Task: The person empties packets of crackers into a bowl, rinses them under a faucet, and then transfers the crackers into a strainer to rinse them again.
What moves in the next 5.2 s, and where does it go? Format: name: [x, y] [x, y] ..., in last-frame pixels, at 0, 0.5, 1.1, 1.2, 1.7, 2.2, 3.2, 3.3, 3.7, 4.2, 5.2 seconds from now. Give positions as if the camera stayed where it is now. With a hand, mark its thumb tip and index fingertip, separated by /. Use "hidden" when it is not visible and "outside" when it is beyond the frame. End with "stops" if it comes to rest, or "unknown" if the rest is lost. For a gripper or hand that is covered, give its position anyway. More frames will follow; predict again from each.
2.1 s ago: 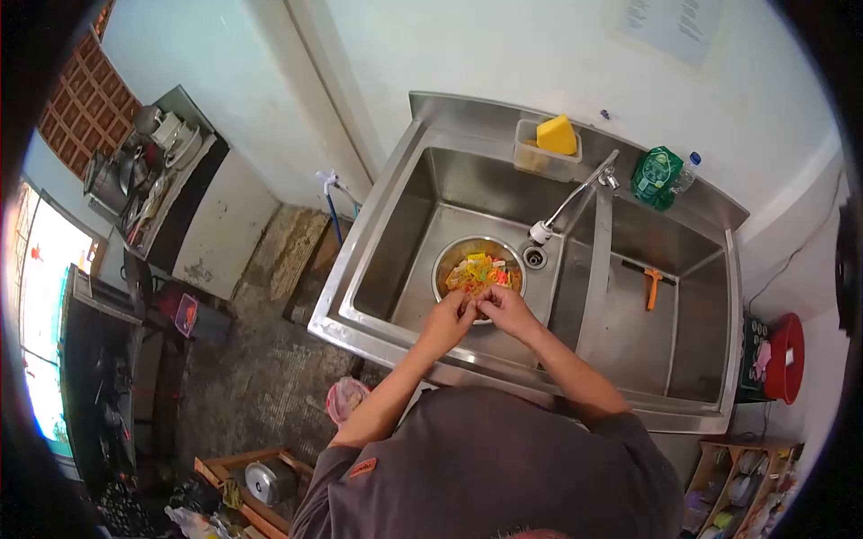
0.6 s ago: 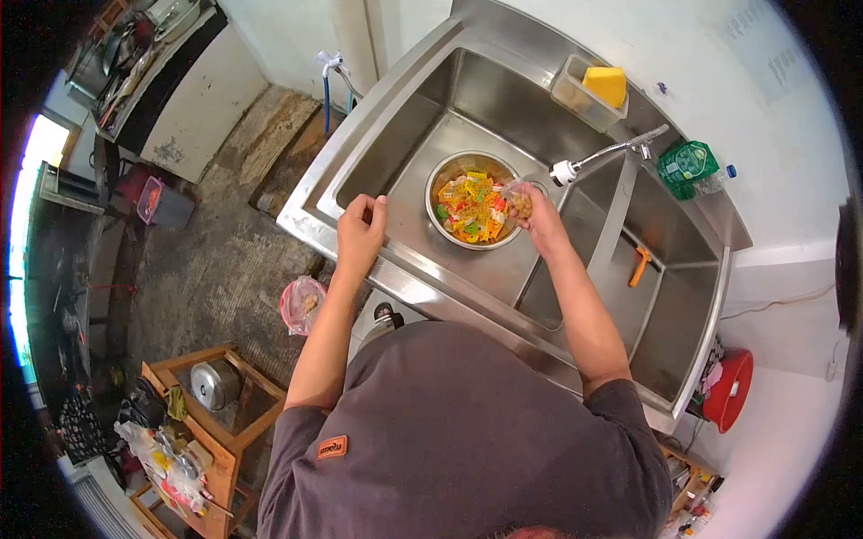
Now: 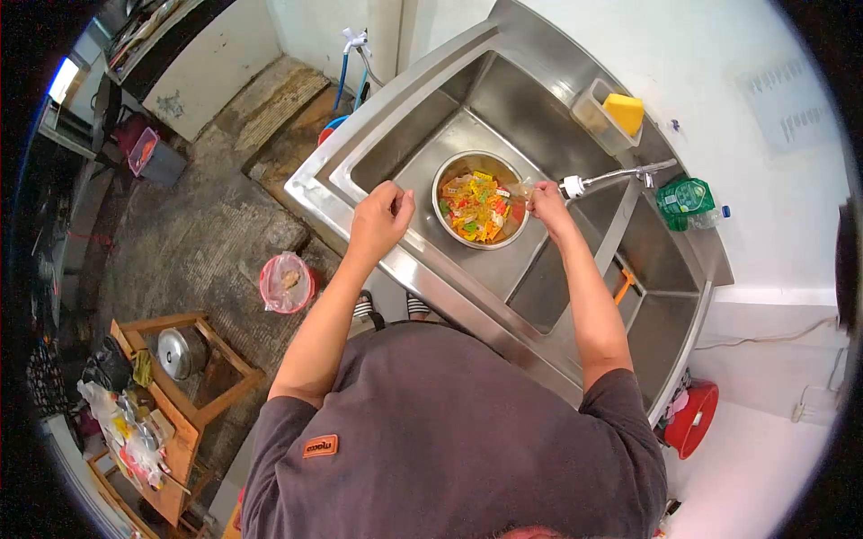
right hand: [531, 190]/[532, 185] [524, 187]/[525, 181] [519, 187]/[521, 179] [520, 185]/[520, 177] [519, 184]/[517, 182] [515, 187]/[514, 179] [510, 184]/[516, 180] [509, 183]/[515, 176] [513, 187]/[515, 170] [522, 187]/[518, 176] [519, 180]/[517, 169]

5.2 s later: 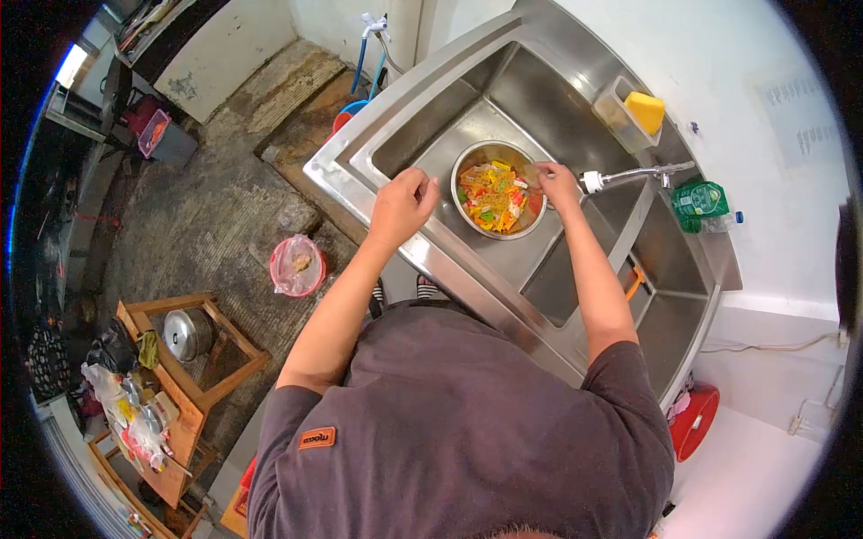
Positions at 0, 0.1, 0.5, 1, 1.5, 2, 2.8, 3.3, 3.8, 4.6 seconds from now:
small clear plastic seasoning packet: [531, 175] [533, 174] [537, 175] [542, 175] [536, 176] [543, 171] [539, 174] [516, 177] [372, 227] [261, 289]
left hand: [436, 182]/[420, 192] [437, 182]/[419, 194] [437, 184]/[421, 193] [438, 185]/[422, 195] [437, 184]/[421, 194] [438, 184]/[424, 193] [438, 185]/[423, 193] [440, 182]/[428, 165] [359, 228]/[359, 227] [273, 284]/[272, 284]
right hand: [539, 172]/[538, 161] [542, 170]/[540, 159] [543, 169]/[542, 164] [543, 167]/[547, 167] [545, 174]/[540, 161] [544, 170]/[547, 166] [542, 170]/[544, 164] [517, 174]/[523, 166] [384, 225]/[383, 212] [406, 244]/[405, 240]

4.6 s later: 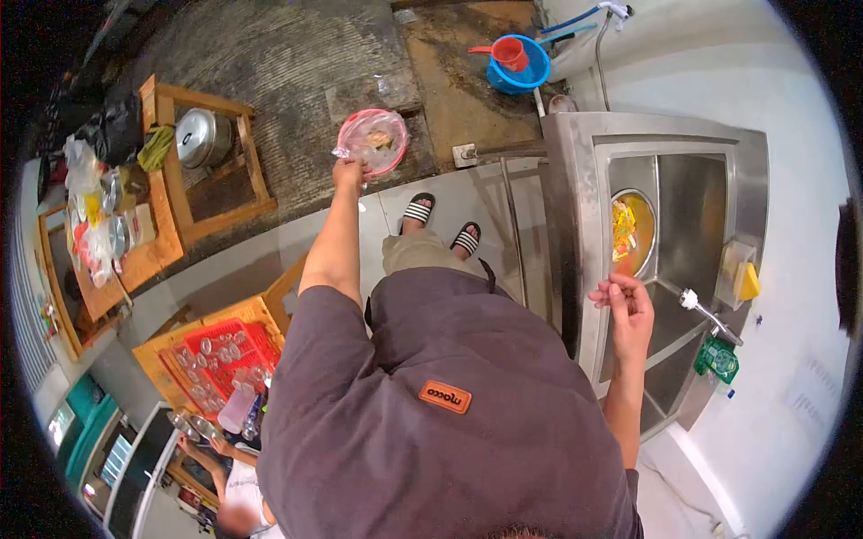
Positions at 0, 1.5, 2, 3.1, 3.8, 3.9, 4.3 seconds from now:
left hand: [362, 157]/[358, 156] [610, 121]/[597, 107] [639, 146]/[614, 123] [697, 199]/[690, 185] [684, 227]/[672, 208] stops
right hand: [615, 286]/[610, 276] [701, 359]/[692, 353] [715, 326]/[710, 319] [683, 321]/[676, 316] [605, 232]/[640, 233] [607, 240]/[631, 234] [607, 236]/[630, 228]

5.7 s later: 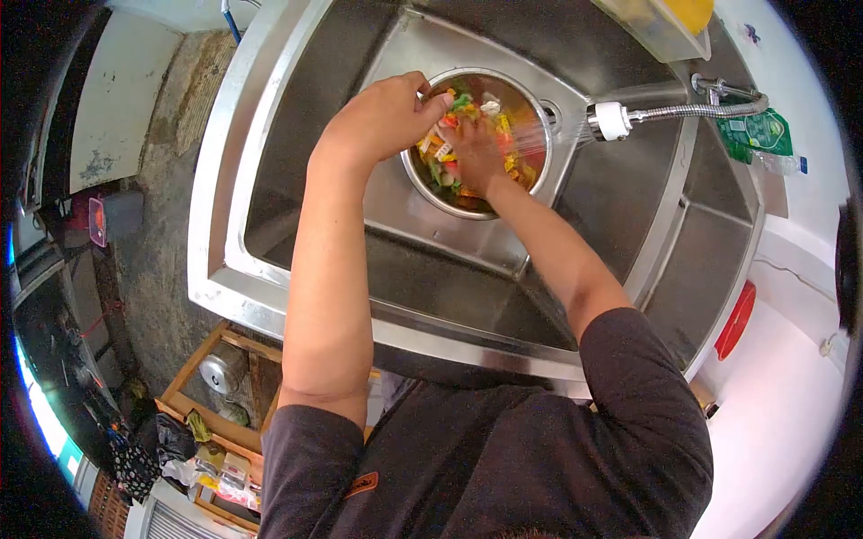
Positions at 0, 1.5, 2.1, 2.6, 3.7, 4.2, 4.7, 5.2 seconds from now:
pile of colorful crackers: [465, 146] [458, 147] [461, 152] [464, 147] [468, 133] [481, 134] [482, 137] [469, 143]
right hand: [448, 162]/[448, 120] [449, 167]/[452, 126] [455, 141]/[464, 110] [462, 181]/[472, 131] [442, 175]/[451, 120] [439, 164]/[437, 128] [428, 153]/[435, 116] [455, 165]/[461, 124]

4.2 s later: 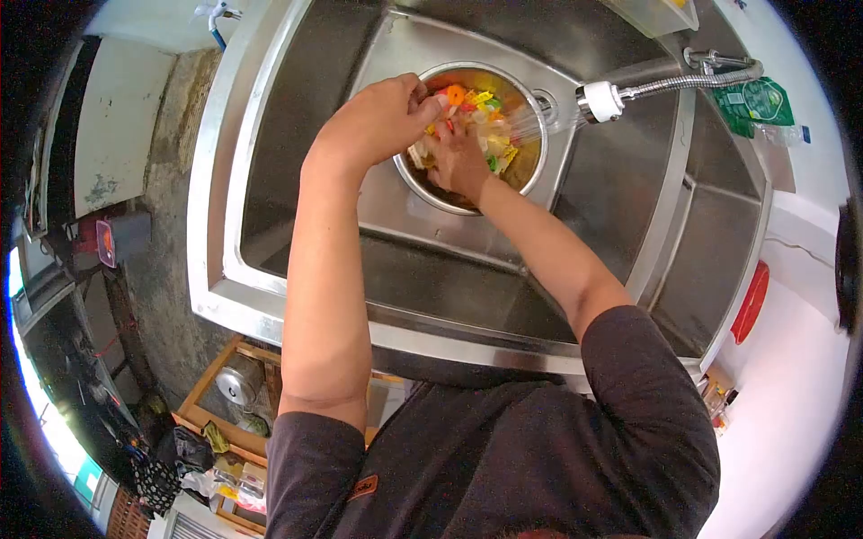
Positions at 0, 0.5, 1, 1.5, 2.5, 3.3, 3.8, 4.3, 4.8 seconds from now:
pile of colorful crackers: [472, 128] [474, 130] [462, 138] [468, 138] [455, 145] [457, 148] [466, 145] [452, 151] [464, 146]
right hand: [433, 161]/[428, 126] [422, 151]/[426, 114] [451, 161]/[454, 120] [435, 150]/[429, 119] [472, 178]/[462, 127] [445, 151]/[451, 109] [441, 159]/[434, 131] [447, 158]/[447, 120] [443, 157]/[433, 121]

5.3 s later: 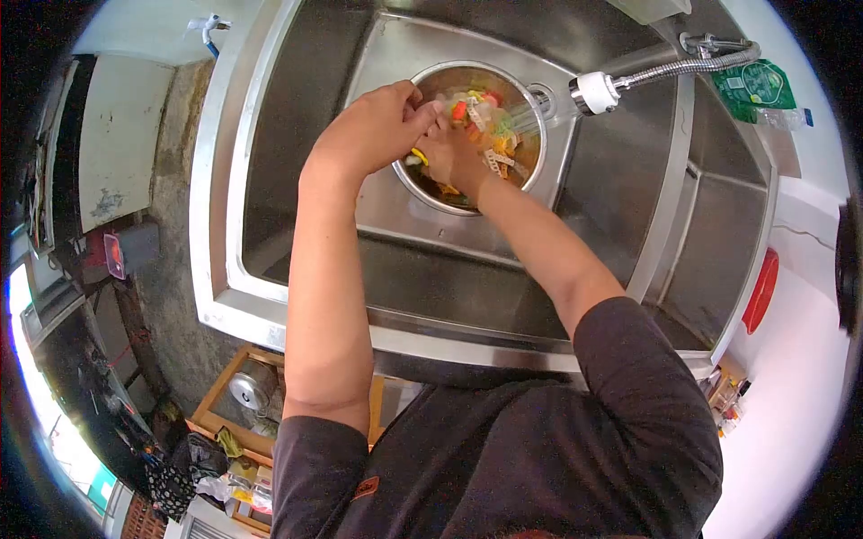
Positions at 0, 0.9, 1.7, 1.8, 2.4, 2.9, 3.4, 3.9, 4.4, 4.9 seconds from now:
stainless steel bowl: [469, 137] [464, 140] [472, 138] [473, 139] [480, 138] [480, 136] [479, 138] [467, 138] [447, 141] [456, 143]
pile of colorful crackers: [476, 135] [457, 149] [459, 134] [458, 138] [466, 142] [462, 138] [452, 142] [459, 140] [448, 145] [455, 148]
left hand: [442, 105]/[413, 105] [440, 107]/[413, 103] [441, 108]/[413, 104] [440, 107]/[413, 104] [444, 113]/[418, 108] [440, 110]/[415, 107] [433, 108]/[407, 109] [407, 137]/[389, 136] [386, 145]/[377, 141] [383, 127]/[364, 135]
right hand: [426, 157]/[418, 128] [462, 144]/[458, 105] [441, 159]/[446, 110] [443, 164]/[442, 117] [432, 157]/[426, 117] [440, 163]/[424, 132] [460, 162]/[478, 121] [507, 133]/[511, 122] [575, 104]/[571, 105] [703, 53]/[711, 60]

